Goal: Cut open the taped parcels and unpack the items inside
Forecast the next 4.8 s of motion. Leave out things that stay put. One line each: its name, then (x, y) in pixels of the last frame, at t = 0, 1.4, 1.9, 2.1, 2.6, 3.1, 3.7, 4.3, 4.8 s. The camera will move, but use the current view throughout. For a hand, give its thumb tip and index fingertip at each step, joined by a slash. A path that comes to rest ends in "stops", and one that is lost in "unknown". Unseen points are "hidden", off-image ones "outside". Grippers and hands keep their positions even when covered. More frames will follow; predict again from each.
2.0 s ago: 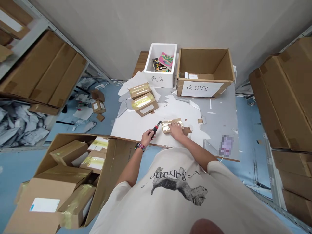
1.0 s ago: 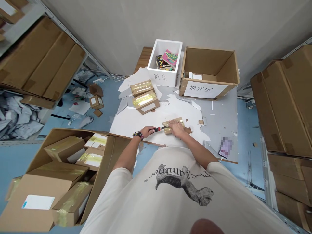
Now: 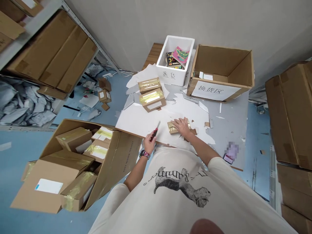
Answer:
right hand: (175, 126)/(171, 122) (188, 121)/(187, 120) unknown

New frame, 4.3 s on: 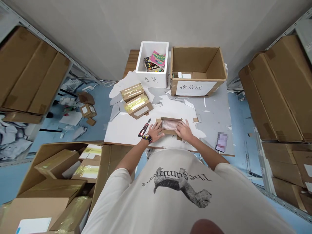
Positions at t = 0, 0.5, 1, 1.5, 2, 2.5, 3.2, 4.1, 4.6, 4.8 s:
white foam wrapping sheet: (170, 125) (167, 124) (166, 124) (165, 121) (174, 113) (173, 116) (179, 112) (192, 129) (195, 111) (197, 116)
small orange booklet: hidden hidden hidden hidden (174, 114) (173, 117) (177, 115) (174, 115) (172, 116) (168, 113)
left hand: (164, 134)/(165, 129) (163, 132)/(164, 129) (165, 133)/(166, 129) (164, 132)/(164, 129) (171, 125)/(171, 117) (168, 122)/(169, 118) (170, 119)/(172, 113) (180, 127)/(183, 125) (172, 118)/(176, 117) (166, 114)/(170, 113)
right hand: (175, 130)/(175, 130) (167, 128)/(166, 123) (166, 128)/(168, 121) (172, 120)/(168, 118) (178, 113)/(180, 111) (183, 110)/(182, 111) (188, 101)/(184, 101) (190, 87)/(189, 91) (225, 69)/(217, 74) (227, 66)/(219, 71)

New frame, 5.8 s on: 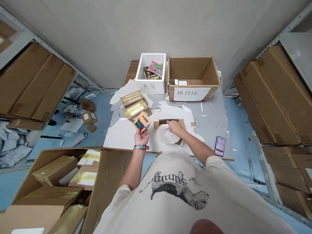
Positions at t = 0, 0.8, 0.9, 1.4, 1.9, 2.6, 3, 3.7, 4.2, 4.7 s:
small taped cardboard parcel: (169, 126) (169, 129) (169, 129) (169, 129) (169, 129) (169, 129) (169, 129) (168, 126) (181, 132) (276, 220)
white foam wrapping sheet: (166, 136) hidden hidden hidden (165, 125) (165, 125) (165, 125) (167, 124) (180, 132) (291, 228)
small orange booklet: (142, 122) (162, 115) (163, 116) (159, 115) (159, 115) (159, 116) (150, 74) stops
left hand: (138, 126)/(141, 126) (159, 123)/(159, 119) (156, 122)/(156, 118) (148, 122)/(149, 115) (144, 123)/(147, 118) (151, 117)/(153, 117) (148, 82)/(146, 81) (159, 127)/(157, 123) (169, 127)/(169, 127) (259, 193)/(252, 189)
right hand: (171, 128)/(168, 125) (164, 116)/(165, 111) (168, 114)/(169, 109) (166, 109)/(166, 109) (162, 105)/(163, 105) (167, 113)/(168, 111) (176, 119)/(175, 117) (177, 128)/(178, 126) (192, 138)/(190, 140) outside

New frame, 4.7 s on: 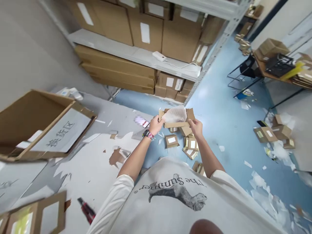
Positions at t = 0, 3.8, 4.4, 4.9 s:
cardboard parcel with yellow tape: (37, 217) (101, 183) (86, 176) (101, 177)
left hand: (164, 119)/(162, 121) (93, 200)/(106, 187) (89, 200)/(87, 196) (91, 199)/(93, 194)
right hand: (188, 119)/(188, 122) (102, 172)/(98, 168) (105, 156)/(105, 156) (110, 162)/(110, 158)

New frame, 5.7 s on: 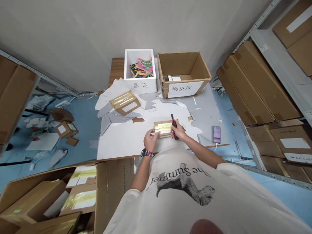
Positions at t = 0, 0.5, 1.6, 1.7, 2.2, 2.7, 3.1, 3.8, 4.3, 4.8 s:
red and black utility knife: (174, 127) (163, 127) (186, 127) (187, 127) (188, 125) (187, 128) (192, 117) (192, 131) (189, 128) (191, 130)
left hand: (158, 132)/(155, 128) (160, 135)/(153, 124) (160, 134)/(156, 123) (160, 134)/(156, 123) (159, 133)/(156, 123) (173, 127)/(172, 120) (172, 125)/(172, 121) (177, 136)/(175, 129) (177, 136)/(177, 130) (177, 137)/(177, 132)
right hand: (169, 125)/(169, 123) (165, 130)/(162, 129) (191, 127)/(186, 126) (193, 127)/(187, 126) (192, 127)/(186, 125) (190, 130)/(184, 125) (195, 121)/(190, 116) (191, 129)/(189, 131) (187, 127)/(188, 130) (187, 130)/(189, 132)

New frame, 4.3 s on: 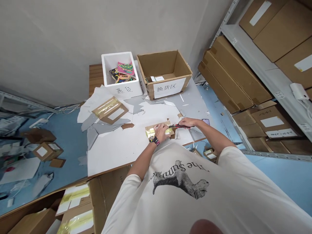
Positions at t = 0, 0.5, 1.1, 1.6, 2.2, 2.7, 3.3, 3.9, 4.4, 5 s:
red and black utility knife: (180, 126) (183, 127) (182, 128) (181, 126) (182, 127) (178, 131) (169, 128) (144, 139) (143, 139) (138, 142)
left hand: (170, 135)/(169, 130) (170, 137)/(170, 131) (172, 134)/(170, 131) (171, 131)/(170, 130) (172, 131)/(172, 129) (172, 131)/(172, 130) (168, 128)/(164, 123) (143, 137)/(145, 138) (145, 139)/(143, 142) (139, 146)/(137, 140)
right hand: (178, 125)/(180, 128) (178, 128)/(181, 129) (178, 128)/(180, 130) (177, 127)/(180, 128) (180, 126)/(182, 129) (178, 130)/(181, 132) (171, 130)/(167, 127) (159, 140)/(157, 135) (158, 136)/(158, 135) (158, 132)/(155, 126)

